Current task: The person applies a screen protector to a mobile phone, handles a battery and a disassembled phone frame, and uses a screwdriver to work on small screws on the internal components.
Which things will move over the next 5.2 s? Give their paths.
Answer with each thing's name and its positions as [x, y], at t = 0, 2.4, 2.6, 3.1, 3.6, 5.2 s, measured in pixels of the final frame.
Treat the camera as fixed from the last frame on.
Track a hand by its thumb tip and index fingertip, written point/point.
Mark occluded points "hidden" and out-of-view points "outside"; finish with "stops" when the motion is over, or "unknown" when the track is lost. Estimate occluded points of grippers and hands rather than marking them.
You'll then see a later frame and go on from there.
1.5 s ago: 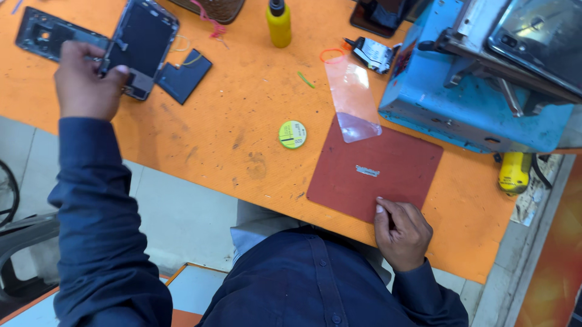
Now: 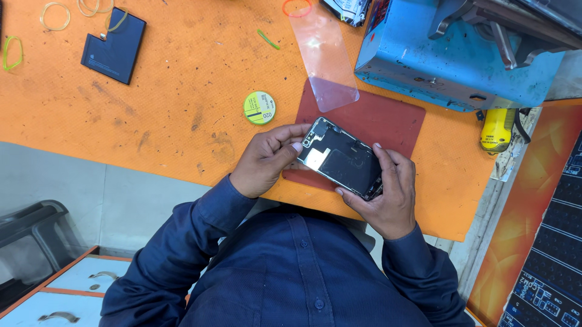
phone display assembly: [341, 158] [359, 157] [354, 159] stops
red screwdriver: hidden hidden [165, 85] [369, 190] [356, 191] outside
left hand: [299, 143]/[314, 128] outside [161, 109]/[151, 98] [319, 179]/[315, 159] [333, 203]/[337, 187] outside
right hand: [341, 191]/[377, 146] [393, 177]/[402, 168] [388, 186]/[395, 178] [352, 197]/[358, 187] [344, 198]/[354, 183] [377, 169]/[383, 164]

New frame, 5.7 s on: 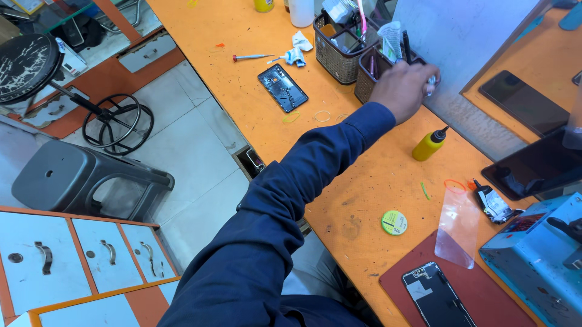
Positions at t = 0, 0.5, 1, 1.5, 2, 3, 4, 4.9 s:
phone display assembly: [437, 298] [437, 298] [444, 282] [447, 316] [445, 315] [441, 312] [445, 321] [445, 318]
red screwdriver: [418, 86] [395, 97] hidden hidden hidden hidden hidden hidden
black and silver screwdriver: [430, 84] [465, 310] [494, 326] [480, 317] [471, 310] [458, 296] [464, 301] [460, 309]
left hand: [427, 86]/[434, 77] [460, 326]/[469, 317] [412, 288]/[423, 251] [422, 314]/[432, 282] [420, 315]/[430, 286] [420, 313]/[428, 286] [425, 302]/[434, 285] [427, 286]/[428, 281]

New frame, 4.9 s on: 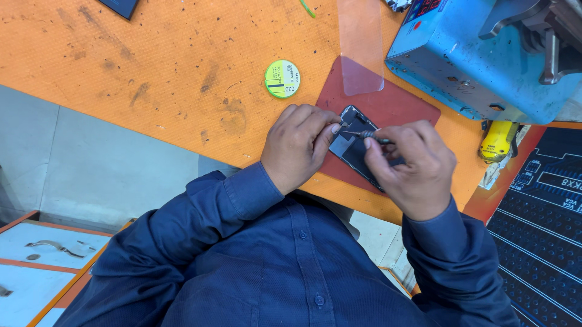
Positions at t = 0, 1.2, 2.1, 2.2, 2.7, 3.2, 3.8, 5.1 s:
phone display assembly: [362, 147] [358, 135] [368, 149] [369, 149] [369, 148] [365, 147] [359, 148] [359, 146]
black and silver screwdriver: [375, 136] [375, 134] [381, 135] [381, 136] [380, 135] [379, 146] [356, 138] [353, 142]
right hand: [371, 140]/[379, 135] [342, 143]/[360, 139] [379, 144]/[385, 135] [380, 145]/[387, 135] [386, 146]/[397, 135] [366, 137]/[368, 124] [357, 138]/[349, 122] [355, 139]/[344, 124]

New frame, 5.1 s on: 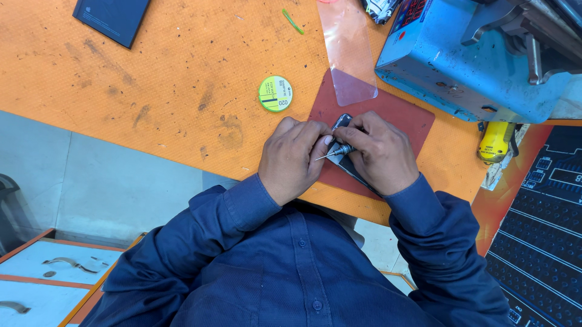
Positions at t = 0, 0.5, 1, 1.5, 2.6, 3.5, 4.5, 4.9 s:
phone display assembly: [353, 154] [351, 155] [354, 155] [356, 156] [359, 155] [356, 153] [363, 157] [370, 159]
black and silver screwdriver: [346, 150] [344, 154] [352, 141] [362, 131] [367, 148] [365, 145] [391, 145] [426, 137]
left hand: [329, 141]/[327, 135] [329, 141]/[326, 135] [329, 142]/[327, 136] [332, 142]/[330, 137] [331, 144]/[329, 138] [330, 144]/[329, 138] [336, 155]/[334, 149] [335, 153]/[333, 148]
right hand: [349, 147]/[337, 133] [351, 144]/[338, 132] [356, 140]/[342, 126] [360, 134]/[349, 119] [350, 144]/[356, 131] [355, 142]/[357, 132] [382, 151]/[379, 136] [423, 145]/[434, 128]

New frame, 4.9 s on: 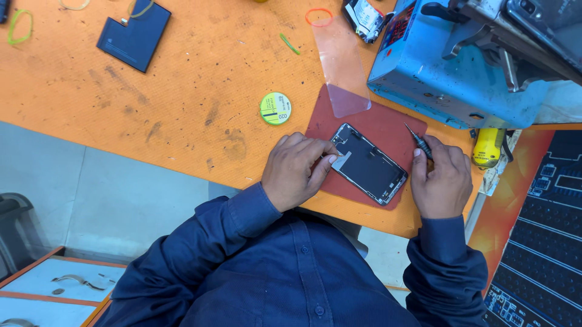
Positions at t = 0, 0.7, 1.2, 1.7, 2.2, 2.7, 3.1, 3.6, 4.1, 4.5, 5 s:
phone display assembly: [366, 164] [376, 164] [380, 166] [364, 168] [362, 170] [361, 172] [362, 171] [362, 171] [360, 177] [359, 172] [365, 171]
black and silver screwdriver: [422, 145] [448, 129] stops
bunch of tan rubber bands: [105, 5] [105, 5] [105, 5] [105, 5] [105, 5] [105, 5] outside outside [219, 10] stops
left hand: [334, 160]/[331, 155] [350, 162]/[352, 155] [344, 162]/[347, 157] [239, 113]/[234, 96] [156, 56]/[120, 21] outside outside outside outside outside outside
right hand: [418, 151]/[427, 136] [393, 177]/[401, 163] [403, 178]/[409, 168] [394, 180]/[404, 166] [375, 195]/[399, 160] [380, 186]/[394, 164] [381, 182]/[393, 163] [382, 182]/[394, 163] [382, 186]/[393, 168] [379, 183]/[392, 166] [380, 187]/[397, 163]

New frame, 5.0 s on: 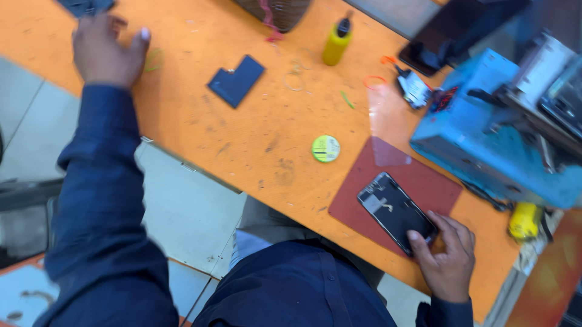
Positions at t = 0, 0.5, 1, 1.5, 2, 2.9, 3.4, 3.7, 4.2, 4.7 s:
phone display assembly: [397, 213] [401, 207] [397, 208] [394, 217] [349, 195] [164, 31] [177, 26] stops
left hand: [138, 40]/[120, 27] [171, 78]/[164, 72] [356, 209]/[379, 167] [351, 215]/[391, 180] [307, 199]/[330, 159] [166, 70]/[136, 46] [328, 166]/[335, 126] [342, 165]/[349, 134] [386, 190]/[383, 182] [442, 151]/[435, 141]
right hand: [410, 234]/[430, 214] [400, 246]/[429, 210] [398, 240]/[436, 203] [390, 247]/[427, 203] [389, 243]/[419, 208] [434, 231]/[456, 208] [539, 158]/outside [540, 156]/outside [542, 158]/outside [539, 158]/outside

